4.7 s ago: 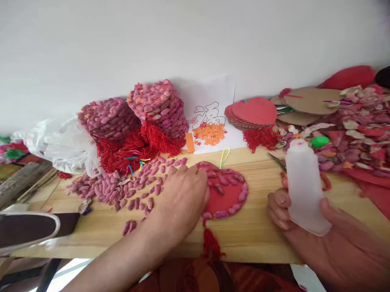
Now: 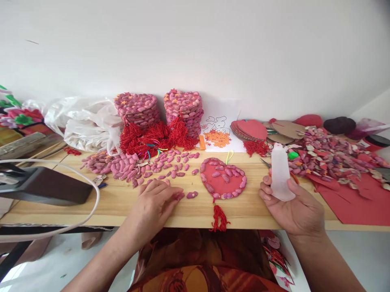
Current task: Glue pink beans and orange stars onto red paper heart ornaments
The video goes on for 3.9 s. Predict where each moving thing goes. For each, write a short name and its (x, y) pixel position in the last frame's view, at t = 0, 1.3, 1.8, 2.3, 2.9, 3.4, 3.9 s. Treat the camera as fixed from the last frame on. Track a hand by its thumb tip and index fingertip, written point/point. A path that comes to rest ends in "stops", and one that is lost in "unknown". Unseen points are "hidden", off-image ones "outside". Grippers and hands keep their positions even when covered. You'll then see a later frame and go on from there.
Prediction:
left hand: (177, 198)/(182, 193) (152, 179)/(164, 175) (177, 196)/(178, 197) (175, 188)/(177, 190) (174, 188)/(177, 188) (207, 173)/(203, 176) (214, 170)/(210, 173)

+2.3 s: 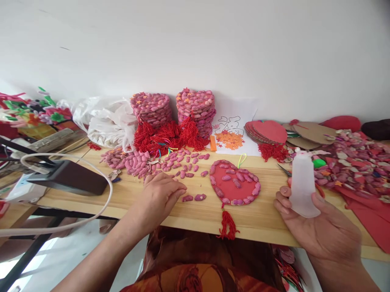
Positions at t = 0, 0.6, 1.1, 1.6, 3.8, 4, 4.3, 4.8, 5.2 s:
left hand: (183, 190)/(185, 192) (182, 189)/(185, 189) (216, 177)/(212, 180) (224, 174)/(219, 176) (150, 197)/(158, 198) (152, 197)/(161, 197) (157, 199)/(161, 197) (160, 201)/(164, 198) (157, 195)/(160, 194)

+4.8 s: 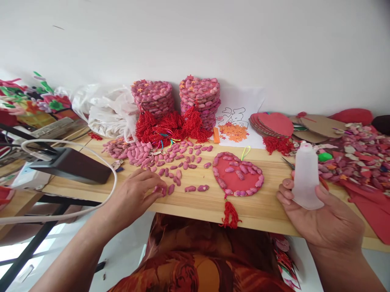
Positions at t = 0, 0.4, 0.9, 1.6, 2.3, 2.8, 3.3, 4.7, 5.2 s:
pink bean: (190, 188) (190, 188) (190, 188) (190, 188) (191, 188) (191, 181) (200, 165) hidden hidden
left hand: (163, 191)/(166, 188) (160, 184)/(163, 184) (157, 177)/(164, 178) (171, 177)/(178, 177) (190, 190)/(194, 189) (191, 180)/(195, 175) (200, 170)/(203, 169) (229, 167)/(225, 169) (231, 167)/(227, 168)
right hand: (310, 183)/(303, 176) (307, 184)/(298, 170) (306, 182)/(295, 172) (306, 184)/(298, 170) (309, 183)/(295, 172) (311, 183)/(295, 174) (309, 183)/(302, 174) (312, 187)/(299, 177) (312, 188)/(296, 175)

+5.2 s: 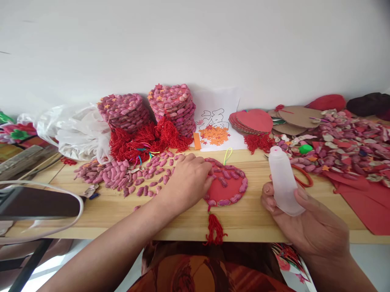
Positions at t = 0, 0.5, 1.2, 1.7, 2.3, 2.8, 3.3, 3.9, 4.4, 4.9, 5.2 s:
translucent glue bottle: (284, 182) (284, 182) (284, 182) (273, 192) (257, 227) (247, 230) (247, 228) (248, 228) (242, 233) (246, 230) (239, 224)
pink bean: hidden hidden (205, 168) (196, 166) (190, 189) (184, 197) (182, 199) (183, 198) (185, 197) (190, 194) (194, 187)
left hand: (212, 176)/(208, 176) (211, 176)/(209, 176) (206, 170)/(205, 169) (197, 164)/(194, 172) (188, 191)/(190, 186) (182, 201)/(186, 194) (179, 203)/(185, 197) (179, 200)/(185, 194) (183, 201)/(187, 194) (189, 195)/(192, 191) (192, 188)/(194, 184)
right hand: (291, 190)/(275, 177) (292, 189)/(277, 179) (293, 190)/(279, 179) (280, 195)/(270, 181) (249, 233)/(251, 206) (244, 239)/(243, 211) (244, 233)/(239, 208) (246, 232)/(242, 210) (242, 238)/(236, 217) (243, 234)/(240, 211) (243, 222)/(237, 210)

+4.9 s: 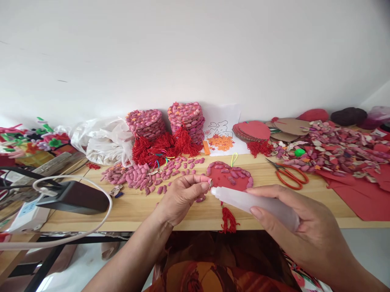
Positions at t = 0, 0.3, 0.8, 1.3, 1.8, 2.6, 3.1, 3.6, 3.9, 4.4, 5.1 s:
translucent glue bottle: (256, 205) (250, 204) (295, 178) (293, 174) (292, 176) (292, 176) (292, 176) (291, 175) (292, 175) (292, 175) (286, 177)
pink bean: (210, 184) (212, 179) (217, 170) (218, 170) (218, 170) (216, 169) (217, 169) (218, 170) (217, 170) stops
left hand: (210, 183)/(210, 183) (212, 178)/(211, 178) (215, 171)/(218, 171) (216, 171)/(216, 172) (216, 171)/(215, 172) (216, 171)/(214, 172) (217, 169)/(215, 172) (215, 168)/(213, 175) (214, 170)/(214, 173) (206, 175)/(205, 178) (201, 197)/(200, 197)
right hand: (254, 208)/(250, 193) (253, 201)/(247, 196) (303, 174)/(292, 177) (295, 176)/(285, 174) (294, 177)/(282, 177) (296, 178)/(281, 177) (297, 179)/(280, 178) (297, 179)/(283, 176) (299, 180)/(287, 175) (300, 179)/(284, 174) (294, 180)/(279, 174)

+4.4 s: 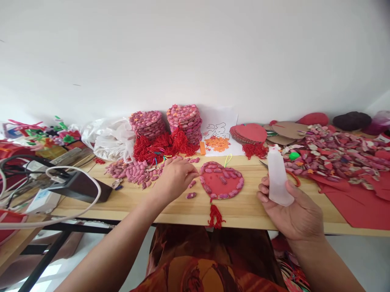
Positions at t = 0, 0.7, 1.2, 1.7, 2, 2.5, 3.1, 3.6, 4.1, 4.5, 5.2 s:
translucent glue bottle: (278, 176) (271, 178) (271, 179) (270, 180) (268, 183) (246, 220) (236, 221) (232, 221) (230, 218) (230, 217) (227, 227)
pink bean: (192, 184) (192, 184) (192, 184) (193, 184) (191, 185) (191, 198) stops
left hand: (197, 173)/(196, 176) (191, 194)/(191, 193) (181, 182)/(182, 185) (189, 183)/(190, 186) (187, 185)/(191, 185) (188, 205)/(191, 196) (188, 204)/(190, 196) (189, 203)/(190, 197) (189, 204)/(191, 197) (189, 202)/(191, 196) (186, 198)/(189, 192)
right hand: (284, 180)/(271, 175) (278, 181)/(266, 175) (276, 182)/(265, 175) (274, 184)/(266, 174) (273, 186)/(264, 177) (245, 227)/(241, 206) (234, 227)/(231, 207) (229, 223)/(228, 205) (229, 221)/(227, 205) (229, 219)/(227, 205) (224, 228)/(226, 216)

